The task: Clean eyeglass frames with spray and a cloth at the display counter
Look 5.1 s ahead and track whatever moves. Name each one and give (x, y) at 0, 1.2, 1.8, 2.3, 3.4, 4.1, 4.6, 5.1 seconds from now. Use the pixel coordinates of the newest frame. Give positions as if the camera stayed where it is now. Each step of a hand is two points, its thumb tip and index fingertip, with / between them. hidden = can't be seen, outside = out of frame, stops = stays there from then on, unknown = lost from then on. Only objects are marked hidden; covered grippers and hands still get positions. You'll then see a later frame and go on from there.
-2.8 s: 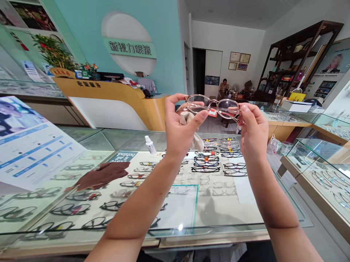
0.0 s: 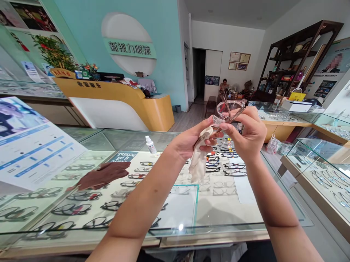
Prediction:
thin rose-colored eyeglasses: (225, 116) (226, 123) (223, 135) (226, 132) (234, 157) hidden hidden hidden
blue and black eyeglasses: hidden hidden hidden hidden hidden (232, 157) (232, 154) (223, 129)
beige cleaning cloth: (199, 156) (198, 134) (201, 158) (179, 149) (198, 135) (199, 135) (199, 135) (194, 131)
left hand: (220, 118)/(215, 130) (222, 127)/(205, 113) (222, 129)/(220, 139) (207, 134)/(202, 134) (205, 141)/(205, 140) (206, 143)/(205, 140) (206, 141)/(203, 137) (202, 135)/(201, 133)
right hand: (219, 123)/(221, 120) (239, 111)/(232, 117) (226, 135)/(217, 132) (227, 135)/(229, 135) (233, 160)/(233, 161) (235, 154)/(233, 158) (234, 155)/(232, 159) (230, 134)/(224, 134)

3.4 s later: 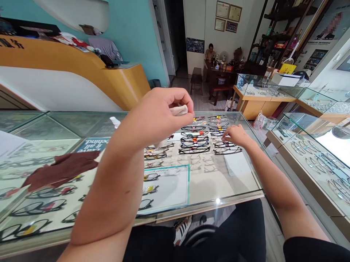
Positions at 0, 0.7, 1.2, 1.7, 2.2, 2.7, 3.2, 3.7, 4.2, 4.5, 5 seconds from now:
blue and black eyeglasses: hidden (222, 135) (222, 132) (211, 104) (188, 72) (180, 68) (203, 85) (215, 86) (213, 86) (217, 82) (222, 80)
beige cleaning cloth: (178, 111) (181, 112) (181, 111) (172, 106) (174, 113) (170, 95) (152, 95) (170, 108) (170, 115) (168, 114) (186, 109)
left hand: (189, 119)/(189, 117) (191, 121)/(190, 117) (191, 118)/(187, 114) (184, 112)/(183, 109) (208, 94)/(187, 97) (200, 80)/(188, 80) (196, 92)/(198, 93) (176, 64)/(170, 73) (175, 65)/(164, 77) (171, 65)/(154, 71) (201, 106)/(206, 104)
right hand: (223, 138)/(223, 139) (225, 132)/(223, 136) (225, 133)/(222, 137) (220, 110)/(213, 110) (203, 95)/(191, 83) (196, 94)/(189, 85) (202, 77)/(207, 99) (214, 82)/(215, 95) (213, 81)/(215, 91) (218, 73)/(217, 89) (224, 70)/(222, 82)

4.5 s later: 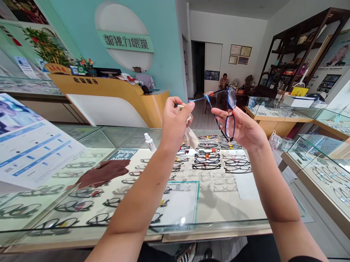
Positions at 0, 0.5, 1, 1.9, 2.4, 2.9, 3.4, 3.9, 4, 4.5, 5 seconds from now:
blue and black eyeglasses: (229, 112) (233, 111) (243, 101) (242, 103) (241, 104) (235, 107) (223, 113) (221, 115) (221, 114) (231, 110) (236, 110)
beige cleaning cloth: (189, 134) (203, 131) (198, 126) hidden hidden (199, 136) (198, 135) (202, 136) (202, 137) (197, 137) hidden
small white spray bottle: (150, 143) (150, 143) (150, 143) (152, 144) (144, 128) (196, 116) (193, 108) (196, 111) (194, 111) (194, 106) (251, 171)
left hand: (196, 100)/(183, 103) (215, 129)/(220, 127) (211, 123)/(212, 111) (168, 140)/(148, 136) (155, 113)/(150, 123) (203, 112)/(191, 108) (194, 97)/(195, 93) (205, 109)/(198, 104) (201, 108)/(193, 104) (196, 101)/(195, 95) (251, 175)/(245, 175)
right hand: (230, 107)/(229, 116) (234, 105)/(233, 112) (243, 96)/(241, 107) (243, 102)/(245, 108) (242, 100)/(243, 108) (235, 100)/(239, 112) (224, 107)/(228, 117) (221, 110)/(226, 118) (223, 110)/(227, 118) (227, 106)/(232, 114) (232, 117)/(231, 118)

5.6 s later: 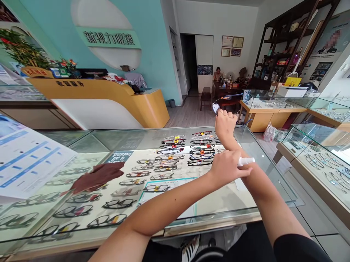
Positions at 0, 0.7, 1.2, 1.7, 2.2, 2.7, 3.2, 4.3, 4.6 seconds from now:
blue and black eyeglasses: (223, 106) (223, 103) (206, 115) (199, 122) (209, 110) (215, 107) (213, 109) stops
beige cleaning cloth: hidden (194, 150) (182, 148) (179, 144) (179, 145) (148, 137) hidden (185, 132) (201, 131)
small white spray bottle: (244, 162) (195, 126) (177, 123) (184, 122) (184, 120) (145, 119) (147, 137) (136, 135) (136, 135)
left hand: (246, 168)/(236, 163) (201, 107)/(200, 130) (162, 89)/(181, 126) (183, 102)/(185, 129) (188, 104)/(187, 129) (151, 118)/(148, 120) (157, 134)/(149, 135) (196, 118)/(196, 111) (201, 112)/(198, 115)
right hand: (219, 117)/(218, 112) (215, 110)/(219, 113) (201, 112)/(212, 118) (195, 119)/(204, 122) (206, 105)/(214, 113) (215, 100)/(216, 106) (212, 102)/(215, 108) (208, 105)/(216, 113) (208, 103)/(218, 113)

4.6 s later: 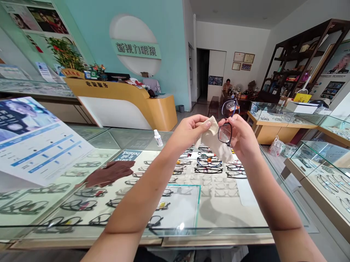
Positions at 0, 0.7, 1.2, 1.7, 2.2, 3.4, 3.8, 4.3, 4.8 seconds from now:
blue and black eyeglasses: (227, 121) (226, 119) (221, 120) (221, 118) (224, 116) (218, 117) (219, 117) (220, 117) (225, 115)
left hand: (217, 122)/(212, 124) (225, 128)/(215, 129) (228, 133)/(218, 142) (236, 138)/(222, 136) (228, 130)/(220, 141) (228, 132)/(218, 138) (227, 131)/(218, 137) (223, 131)/(219, 129) (226, 130)/(224, 130)
right hand: (226, 115)/(233, 124) (222, 117)/(227, 123) (223, 116)/(222, 123) (215, 123)/(219, 123) (221, 121)/(221, 121) (221, 120)/(220, 123) (220, 120)/(220, 122) (221, 121)/(222, 122) (226, 119)/(225, 122)

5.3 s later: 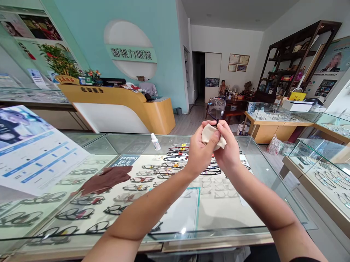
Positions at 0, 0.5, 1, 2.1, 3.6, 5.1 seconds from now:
blue and black eyeglasses: (217, 120) (216, 125) (223, 124) (211, 153) (207, 163) (207, 170)
beige cleaning cloth: (212, 137) (206, 140) (218, 141) (205, 163) (199, 163) (198, 170)
left hand: (227, 129)/(217, 125) (218, 127)/(215, 136) (222, 132)/(224, 130) (212, 161)/(206, 166) (198, 148)/(203, 157) (208, 159)/(201, 162)
right hand: (217, 122)/(218, 129) (214, 134)/(209, 132) (225, 129)/(217, 130) (211, 162)/(204, 162) (204, 164)/(204, 170) (204, 166)/(209, 174)

